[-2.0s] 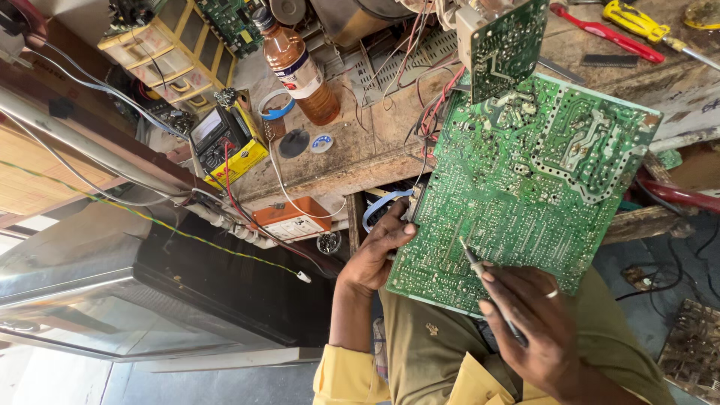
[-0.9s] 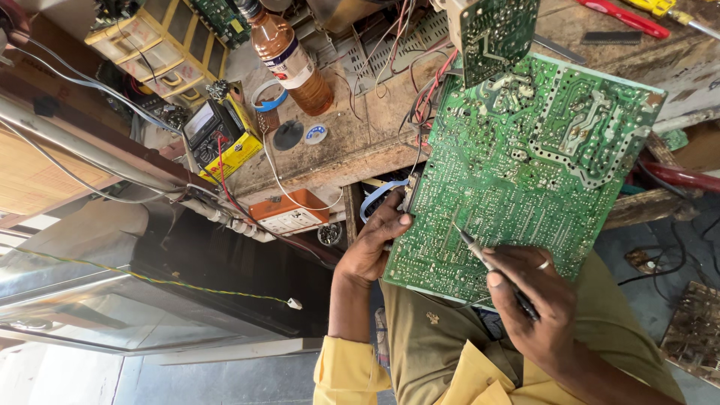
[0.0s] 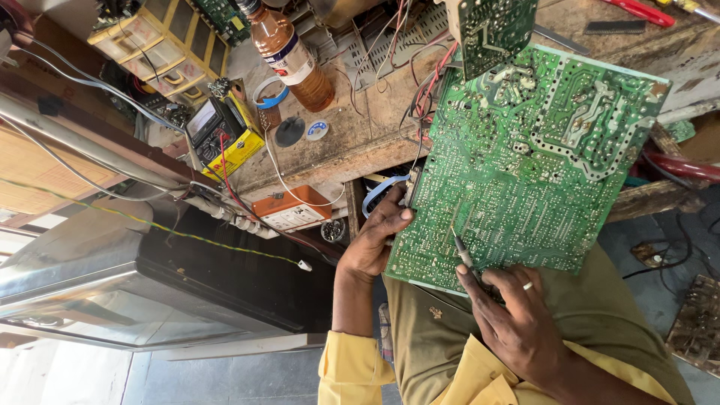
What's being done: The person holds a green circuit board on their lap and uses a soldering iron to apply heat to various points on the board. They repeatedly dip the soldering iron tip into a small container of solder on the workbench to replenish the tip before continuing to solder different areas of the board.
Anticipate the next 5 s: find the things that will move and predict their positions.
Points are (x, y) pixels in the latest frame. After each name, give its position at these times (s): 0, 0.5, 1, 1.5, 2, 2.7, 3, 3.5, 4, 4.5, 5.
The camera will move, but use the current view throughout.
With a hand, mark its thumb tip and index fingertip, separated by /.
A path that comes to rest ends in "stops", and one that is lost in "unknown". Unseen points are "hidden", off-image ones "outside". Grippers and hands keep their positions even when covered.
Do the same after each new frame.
pointed probe with black handle: (475, 272) (471, 282) (498, 283) (511, 270) (500, 286) (503, 288) (504, 284) (502, 285) (497, 293) (500, 287) (505, 281)
right hand: (474, 302)/(462, 270) (474, 315)/(458, 282) (498, 299)/(500, 274) (515, 279)/(513, 258) (499, 294)/(497, 270) (507, 298)/(505, 277) (510, 291)/(507, 271) (507, 295)/(505, 274) (500, 304)/(497, 280) (504, 295)/(501, 275) (507, 291)/(506, 269)

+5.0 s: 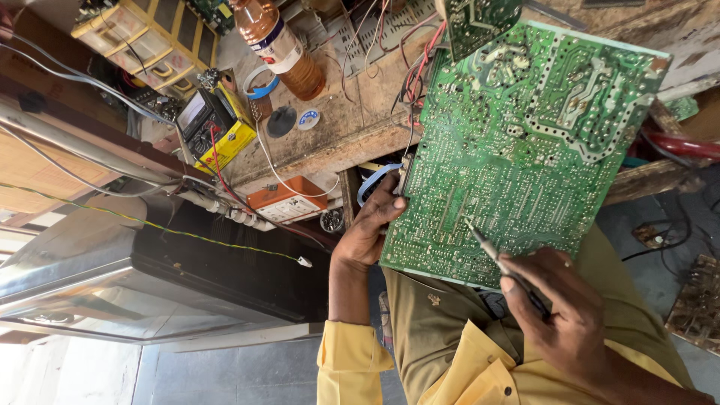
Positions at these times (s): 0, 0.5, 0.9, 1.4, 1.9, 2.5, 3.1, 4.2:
pointed probe with black handle: (504, 267) (501, 251) (490, 263) (497, 247) (499, 241) (496, 233) (492, 233) (510, 249)
left hand: (403, 203)/(414, 169) (403, 201)/(413, 167) (403, 201)/(412, 165) (406, 200)/(416, 172) (405, 201)/(415, 167) (407, 202)/(418, 172) (406, 203)/(416, 168) (403, 201)/(415, 194)
right hand: (506, 277)/(505, 254) (498, 265)/(498, 241) (487, 285)/(480, 256) (495, 269)/(489, 241) (500, 265)/(491, 235) (495, 252)/(494, 223) (493, 253)/(490, 220) (520, 264)/(514, 240)

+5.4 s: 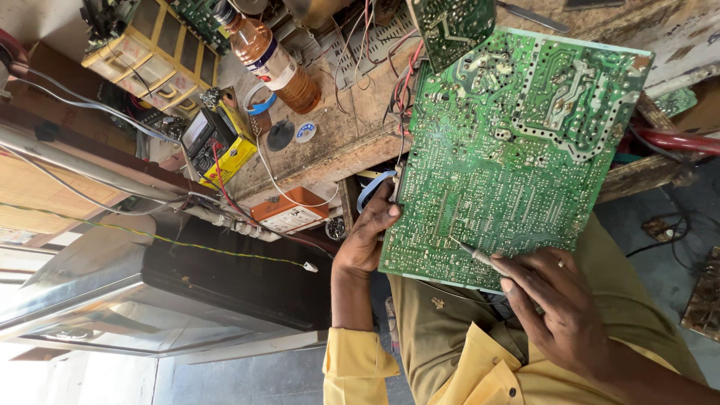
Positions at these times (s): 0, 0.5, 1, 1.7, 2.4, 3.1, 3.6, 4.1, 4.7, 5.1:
large green circuit board: (512, 160) (514, 162) (515, 166) (515, 169) (512, 166) (474, 192) (486, 191) (486, 203) (488, 197) (477, 199)
pointed probe with black handle: (498, 268) (504, 253) (514, 239) (514, 245) (518, 243) hidden hidden hidden hidden hidden
left hand: (396, 209)/(407, 176) (399, 208)/(413, 195) (394, 206)/(412, 181) (403, 213)/(422, 182) (400, 212)/(421, 185) (400, 220)/(410, 200) (403, 214)/(404, 203) (403, 218)/(402, 210) (407, 211)/(407, 203) (402, 211)/(401, 204)
right hand: (506, 284)/(496, 255) (509, 269)/(503, 242) (523, 251)/(515, 225) (521, 257)/(514, 232) (523, 259)/(515, 232) outside outside outside outside outside

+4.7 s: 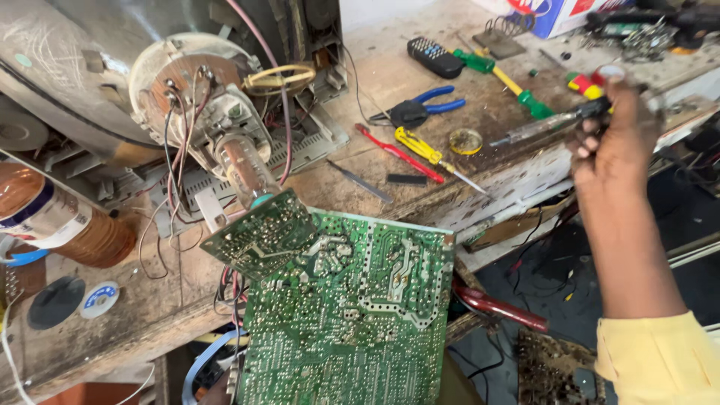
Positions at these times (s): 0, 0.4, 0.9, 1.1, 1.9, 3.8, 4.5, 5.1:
large green circuit board: (343, 324) (334, 328) (336, 327) (335, 329) (334, 328) (336, 311) (299, 358) (296, 360)
soldering iron: (575, 115) (568, 133) (527, 115) (510, 114) (541, 126) hidden (386, 383) (374, 394)
left hand: (262, 360)/(260, 344) (256, 362)/(253, 347) (248, 372)/(245, 357) (246, 374)/(242, 360) (240, 386)/(236, 373) (225, 393)/(250, 354) (210, 399)/(248, 348) (207, 401)/(246, 337)
right hand: (614, 79)/(603, 93) (601, 106)/(601, 125) (560, 87)/(566, 102) (537, 94)/(541, 106) (580, 105)/(582, 112) unknown

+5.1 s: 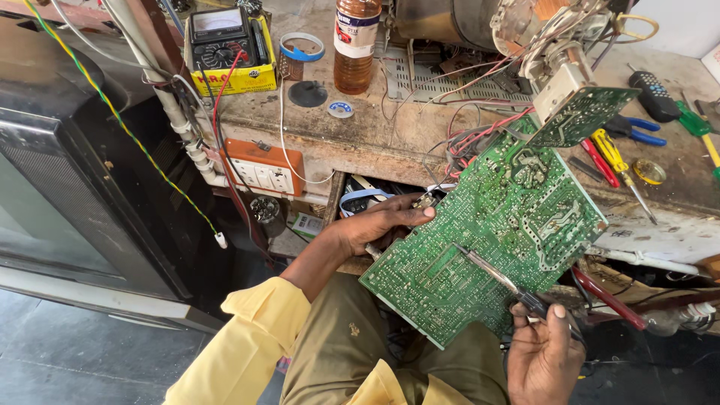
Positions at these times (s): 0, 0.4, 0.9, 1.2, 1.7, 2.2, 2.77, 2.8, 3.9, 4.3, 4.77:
soldering iron: (522, 294) (523, 294) (520, 293) (520, 294) (520, 294) (520, 293) (529, 295) (529, 296) (524, 303) (514, 316) (521, 316)
right hand: (560, 308)/(548, 300) (562, 308)/(546, 298) (559, 307)/(543, 300) (559, 309)/(542, 303) (560, 307)/(544, 302) (559, 305)/(546, 299) (574, 310)/(556, 304) (574, 311)/(556, 304) (566, 322)/(546, 317) (539, 347)/(545, 336) (544, 340)/(546, 329)

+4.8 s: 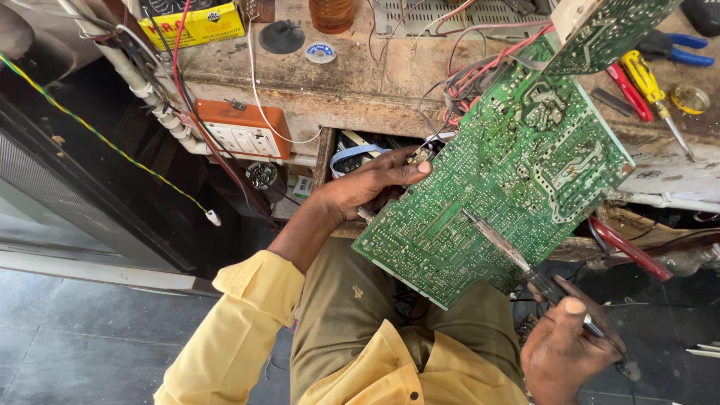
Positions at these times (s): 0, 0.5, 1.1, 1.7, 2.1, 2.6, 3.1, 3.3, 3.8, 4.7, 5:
large green circuit board: (494, 180) (494, 179) (496, 180) (493, 194) (485, 213) (485, 212) (488, 211) (493, 211) (511, 197) stops
soldering iron: (536, 277) (523, 287) (538, 271) (646, 258) outside outside outside outside (711, 221) (539, 263) (537, 261)
left hand: (424, 165)/(434, 155) (424, 168)/(436, 153) (427, 167)/(437, 156) (421, 172)/(424, 159) (422, 179)/(430, 171) (422, 182)/(424, 171) (425, 181)/(425, 167) (429, 181)/(433, 167) (421, 188)/(418, 173) (424, 184)/(415, 167) (426, 184)/(416, 166)
right hand: (561, 302)/(563, 289) (542, 316)/(552, 299) (579, 287)/(555, 283) (709, 302)/(672, 279) outside outside outside outside (711, 255)/(691, 260) (569, 279)/(557, 273) (569, 277)/(555, 272)

